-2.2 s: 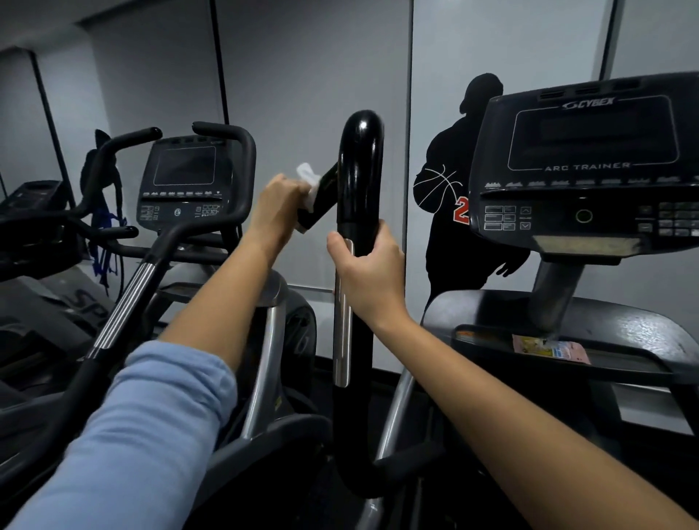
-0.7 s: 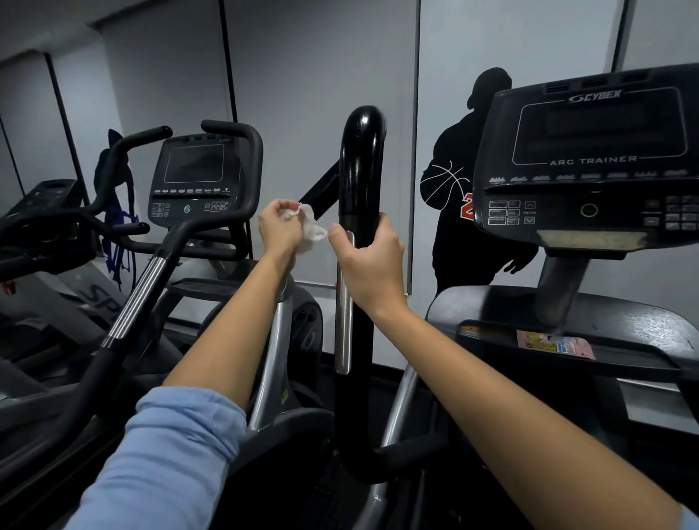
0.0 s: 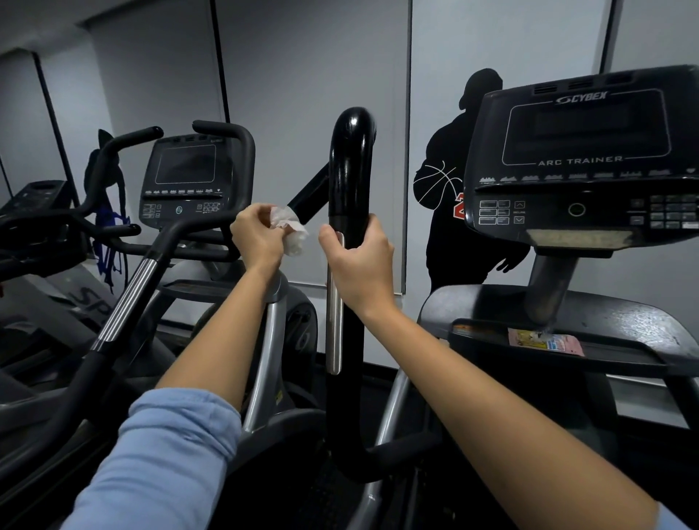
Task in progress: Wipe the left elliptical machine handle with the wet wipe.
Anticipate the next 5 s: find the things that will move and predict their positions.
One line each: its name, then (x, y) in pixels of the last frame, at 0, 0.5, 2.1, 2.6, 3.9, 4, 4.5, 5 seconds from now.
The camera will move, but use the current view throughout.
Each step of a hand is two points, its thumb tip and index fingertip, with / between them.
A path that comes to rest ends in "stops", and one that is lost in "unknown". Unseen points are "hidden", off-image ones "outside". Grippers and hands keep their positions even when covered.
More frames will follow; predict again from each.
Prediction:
white wet wipe: (288, 227) (280, 222) (310, 186) (316, 168) (303, 191) (297, 197) (341, 231) (417, 290)
left hand: (283, 223)/(278, 211) (281, 217)/(273, 217) (314, 255)/(331, 233) (316, 195)/(330, 179) (295, 223)/(319, 189) (285, 237)/(307, 203) (319, 310)/(332, 297) (353, 311)/(346, 304)
right hand: (324, 223)/(336, 231) (325, 224)/(337, 231) (323, 221)/(335, 227) (323, 222)/(336, 229) (323, 222)/(335, 230) (324, 221)/(338, 229) (362, 287)/(342, 294) (407, 285)/(417, 270)

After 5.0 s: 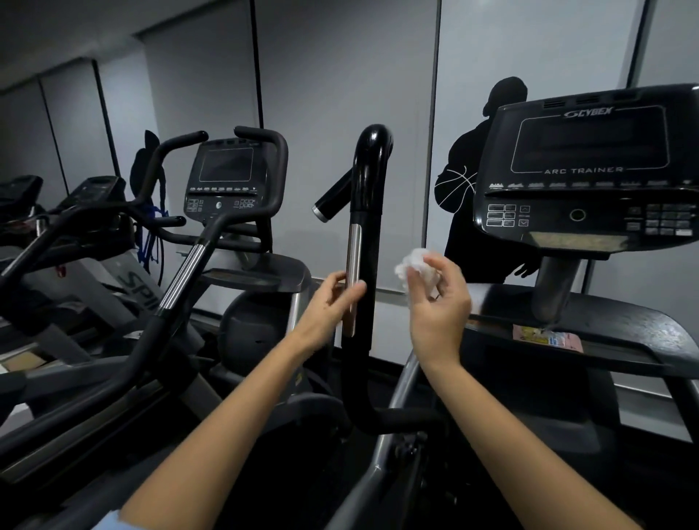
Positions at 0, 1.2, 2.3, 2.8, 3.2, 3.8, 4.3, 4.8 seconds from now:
white wet wipe: (416, 270) (385, 188) (369, 126) (370, 169) (391, 129) (392, 135) (399, 142) (397, 145)
left hand: (366, 287)/(361, 283) (380, 296)/(367, 266) (386, 225)/(372, 211) (391, 224)/(373, 209) (390, 226)/(373, 208) (385, 168)/(378, 186) stops
right hand: (409, 266)/(416, 254) (400, 194)/(388, 183) (384, 120)/(377, 131) (380, 177)/(370, 166) (400, 126)/(388, 123) (396, 136)/(388, 128) (399, 152)/(394, 147) (380, 168)/(377, 184)

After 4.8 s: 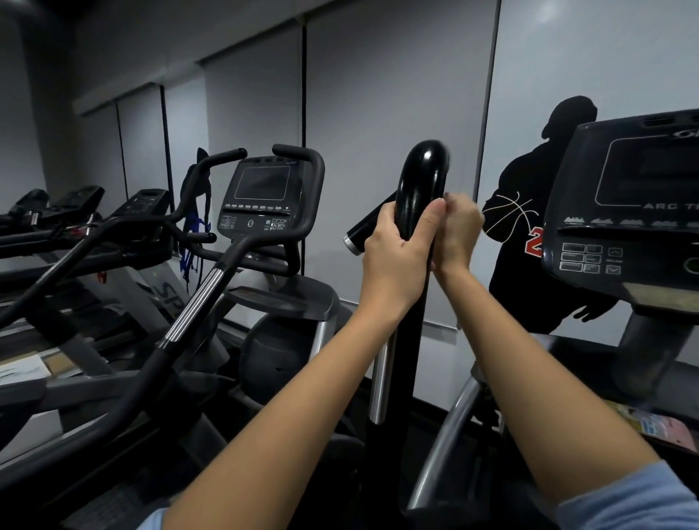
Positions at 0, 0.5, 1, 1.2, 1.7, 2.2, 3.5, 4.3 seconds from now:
white wet wipe: (455, 168) (451, 172) (450, 179) (449, 192) (447, 224) (445, 256) (368, 460) (359, 511)
left hand: (443, 198)/(429, 219) (439, 199)/(426, 226) (439, 198)/(426, 223) (441, 197)/(429, 222) (438, 199)/(428, 224) (439, 198)/(425, 223) (393, 365)/(363, 316) (425, 346)/(378, 285)
right hand: (431, 197)/(427, 216) (450, 164)/(446, 173) (448, 184)/(445, 181) (428, 204)/(427, 216) (434, 183)/(437, 197) (455, 246)/(454, 240) (381, 416)/(395, 411) (353, 474)/(355, 476)

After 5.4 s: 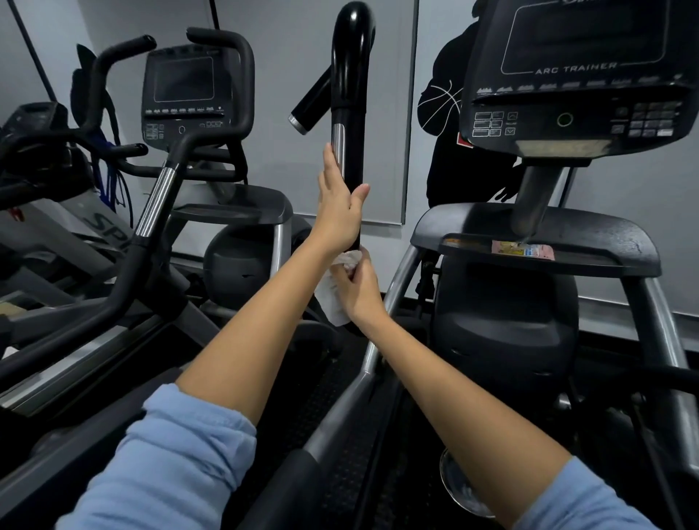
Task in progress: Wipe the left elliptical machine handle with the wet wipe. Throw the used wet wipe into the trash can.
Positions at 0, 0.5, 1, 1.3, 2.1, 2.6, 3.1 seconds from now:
white wet wipe: (335, 286) (346, 322) (404, 295) (462, 279) (505, 396) (513, 391) (502, 425)
left hand: (364, 183)/(325, 144) (364, 187)/(325, 144) (360, 206)/(335, 145) (454, 250)/(452, 240) (497, 382)/(513, 380) (500, 391)/(507, 384) (490, 418)/(496, 419)
right hand: (333, 264)/(337, 256) (341, 319)/(350, 293) (398, 273)/(407, 265) (458, 241)/(465, 237) (530, 391)/(515, 397) (523, 397)/(523, 387) (515, 430)/(514, 420)

